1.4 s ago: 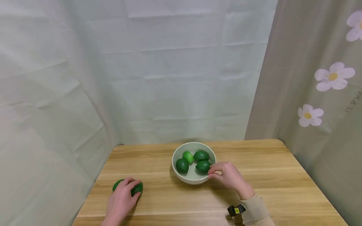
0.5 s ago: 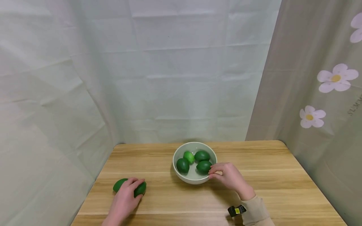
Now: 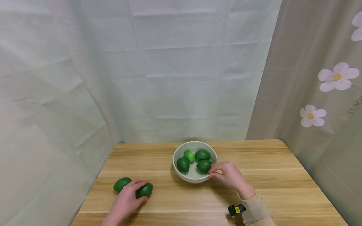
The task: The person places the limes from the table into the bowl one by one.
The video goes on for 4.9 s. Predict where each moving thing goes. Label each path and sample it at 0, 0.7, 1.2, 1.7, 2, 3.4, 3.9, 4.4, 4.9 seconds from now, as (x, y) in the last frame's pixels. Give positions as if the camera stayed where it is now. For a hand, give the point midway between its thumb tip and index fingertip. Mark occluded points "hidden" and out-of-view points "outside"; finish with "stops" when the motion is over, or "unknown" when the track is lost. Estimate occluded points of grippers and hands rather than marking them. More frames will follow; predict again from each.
dark green lime: (144, 190) (145, 190) (145, 191) (146, 191) (145, 191) (152, 182) (158, 178) (161, 173) (165, 171)
left hand: (141, 192) (141, 191) (142, 191) (142, 191) (142, 191) (149, 180) (155, 177) (158, 173) (161, 170)

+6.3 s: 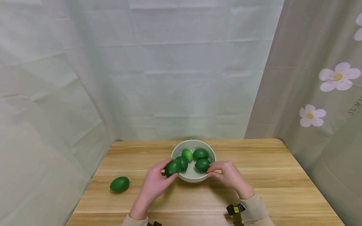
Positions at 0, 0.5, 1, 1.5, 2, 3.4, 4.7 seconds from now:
dark green lime: (173, 168) (178, 166) (181, 166) (184, 164) (186, 166) (192, 168) (193, 169)
left hand: (169, 167) (175, 165) (178, 164) (182, 163) (183, 164) (189, 167) (189, 169)

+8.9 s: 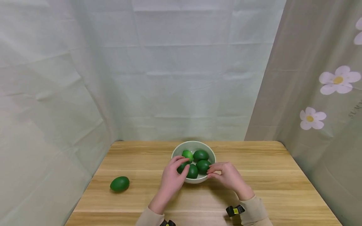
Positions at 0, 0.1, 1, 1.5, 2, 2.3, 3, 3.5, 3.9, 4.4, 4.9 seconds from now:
left hand: (183, 163) (182, 164) (145, 170) (132, 177) (123, 178) (121, 179) (119, 182) stops

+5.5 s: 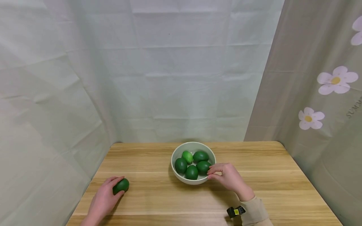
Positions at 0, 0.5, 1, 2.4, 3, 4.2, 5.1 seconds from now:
dark green lime: (120, 186) (119, 186) (120, 186) (138, 174) (152, 167) (174, 162) (187, 161)
left hand: (118, 186) (117, 185) (118, 185) (136, 173) (150, 168) (171, 162) (184, 160)

